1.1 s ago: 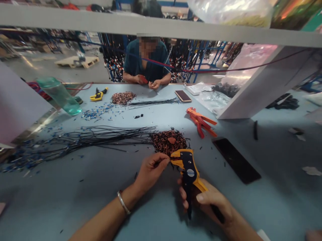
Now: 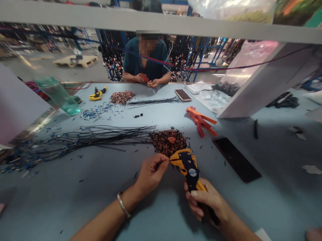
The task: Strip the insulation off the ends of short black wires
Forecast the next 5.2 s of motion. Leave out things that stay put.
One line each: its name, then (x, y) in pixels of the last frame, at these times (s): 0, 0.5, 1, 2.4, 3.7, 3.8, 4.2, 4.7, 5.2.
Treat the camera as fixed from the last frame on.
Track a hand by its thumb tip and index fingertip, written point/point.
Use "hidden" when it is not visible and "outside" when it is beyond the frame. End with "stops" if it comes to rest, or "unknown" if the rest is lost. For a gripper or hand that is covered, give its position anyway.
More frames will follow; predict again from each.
yellow and black wire stripper: (193, 174) (202, 169) (197, 174) (194, 177) (191, 175) (191, 175) (193, 179) (184, 183) (185, 181)
left hand: (168, 161)/(169, 167) (165, 158)/(166, 163) (165, 159)/(165, 165) (168, 161)/(169, 166) (167, 160)/(166, 166) (167, 161)/(165, 167) (172, 165)/(171, 170) (184, 177)/(179, 174) (186, 180)/(183, 176)
right hand: (191, 193)/(185, 190) (199, 185)/(193, 183) (203, 199)/(185, 183) (189, 192)/(188, 194) (196, 196)/(183, 188) (196, 195)/(184, 190) (190, 196)/(188, 194) (188, 194)/(183, 172) (190, 190)/(184, 172)

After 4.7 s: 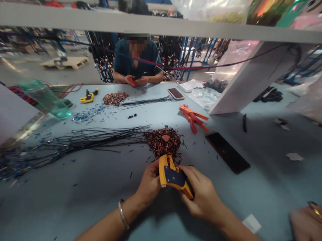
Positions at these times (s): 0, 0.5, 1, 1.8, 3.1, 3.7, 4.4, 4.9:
yellow and black wire stripper: (178, 179) (179, 177) (179, 174) (190, 163) (189, 162) (188, 163) (191, 165) (194, 161)
short black wire piece: hidden hidden hidden (167, 156) (164, 157) (164, 158) (164, 160) (173, 170)
left hand: (177, 173)/(173, 171) (178, 175)/(177, 172) (176, 171)/(175, 173) (161, 157)/(163, 150) (161, 158)/(163, 159) (161, 160)/(163, 162) (161, 160)/(163, 162) (171, 171)/(175, 172)
right hand: (183, 190)/(177, 168) (185, 185)/(178, 169) (185, 183)/(179, 177) (194, 181)/(181, 171) (194, 180)/(180, 170) (195, 182)/(180, 173) (196, 187)/(181, 171) (193, 183)/(183, 166)

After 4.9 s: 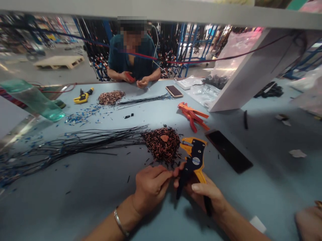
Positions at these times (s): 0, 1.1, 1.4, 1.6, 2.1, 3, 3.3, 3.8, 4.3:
yellow and black wire stripper: (195, 164) (197, 162) (190, 169) (191, 171) (187, 175) (187, 179) (188, 178) (189, 173) (191, 168)
short black wire piece: (173, 173) (155, 156) (158, 156) (158, 156) (164, 161) stops
left hand: (171, 174)/(174, 175) (154, 158)/(155, 161) (155, 159)/(157, 162) (154, 158)/(157, 159) (160, 164)/(164, 165) stops
right hand: (195, 188)/(184, 169) (199, 182)/(186, 167) (199, 195)/(180, 180) (200, 198)/(181, 181) (196, 201)/(177, 185) (194, 202)/(178, 190) (189, 198)/(181, 194) (188, 190)/(185, 191) (194, 185)/(188, 185)

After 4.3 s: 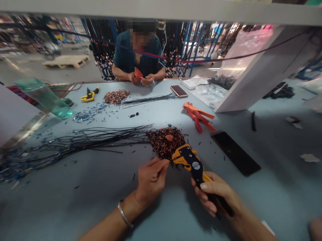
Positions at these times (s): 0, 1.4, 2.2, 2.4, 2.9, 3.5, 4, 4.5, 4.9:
yellow and black wire stripper: (197, 169) (191, 177) (189, 181) (188, 179) (192, 172) (202, 167) (196, 175) (193, 179) (194, 179)
short black wire piece: (170, 161) (168, 162) (177, 175) (178, 173) (179, 170) (176, 164) (170, 159) (172, 163) (171, 162)
left hand: (166, 164)/(171, 166) (166, 163)/(166, 169) (181, 177)/(182, 183) (184, 179)/(187, 181) (176, 171)/(181, 172) (173, 166)/(174, 167) (165, 161)/(170, 161) (169, 164)/(172, 167) (168, 164)/(170, 165)
right hand: (200, 185)/(193, 185) (199, 201)/(186, 190) (189, 200)/(184, 181) (190, 195)/(186, 184) (188, 187)/(193, 187) (206, 186)/(189, 174) (205, 198)/(186, 184) (199, 200)/(185, 191) (193, 197)/(189, 197)

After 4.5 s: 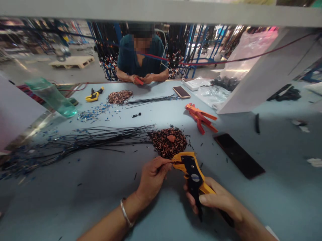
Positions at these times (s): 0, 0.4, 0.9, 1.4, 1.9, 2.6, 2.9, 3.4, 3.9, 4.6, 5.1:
yellow and black wire stripper: (195, 179) (196, 180) (197, 175) (199, 171) (200, 173) (198, 177) (192, 179) (187, 182) (193, 172) (209, 158) (207, 159)
short black wire piece: (174, 163) (173, 162) (172, 162) (173, 162) (171, 159) (176, 165) (180, 170) (179, 167) (178, 164) (170, 159) hidden
left hand: (171, 164)/(173, 167) (170, 164)/(172, 165) (170, 164)/(173, 166) (171, 164)/(176, 168) (169, 161)/(171, 164) (174, 166)/(175, 173) (181, 171)/(181, 177) (183, 178)/(183, 187) (175, 167)/(177, 168) (166, 160)/(170, 159) (169, 160)/(170, 163)
right hand: (200, 201)/(186, 192) (195, 198)/(191, 197) (197, 191)/(194, 192) (204, 187)/(196, 188) (204, 193)/(190, 183) (195, 195)/(194, 193) (192, 198)/(187, 181) (197, 193)/(187, 174) (191, 188)/(194, 188) (209, 170)/(197, 161) (207, 172)/(197, 163)

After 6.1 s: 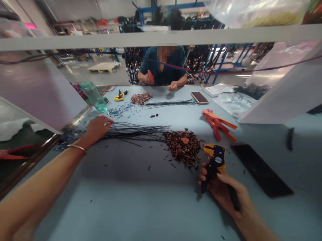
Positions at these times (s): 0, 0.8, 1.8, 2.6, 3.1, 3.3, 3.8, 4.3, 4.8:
yellow and black wire stripper: (217, 164) (216, 164) (216, 165) (217, 162) (208, 170) (213, 170) (211, 174) (209, 178) (206, 182)
long black wire with blue tip: hidden (131, 124) (145, 172) (147, 163) (144, 159) (142, 159) (140, 157) (142, 157) (144, 158)
left hand: (111, 124)/(112, 123) (129, 124)/(129, 125) (136, 170)/(140, 168) (173, 169)/(173, 173) (178, 155)/(180, 156) (176, 158)/(179, 158) (174, 157)/(178, 158) (176, 160)/(179, 159) (179, 164)/(183, 163)
right hand: (217, 174)/(207, 166) (217, 175)/(207, 167) (216, 173)/(206, 166) (217, 173)/(208, 165) (215, 192)/(197, 175) (214, 191)/(197, 172) (217, 204)/(197, 179) (214, 206)/(196, 182) (212, 206)/(195, 187)

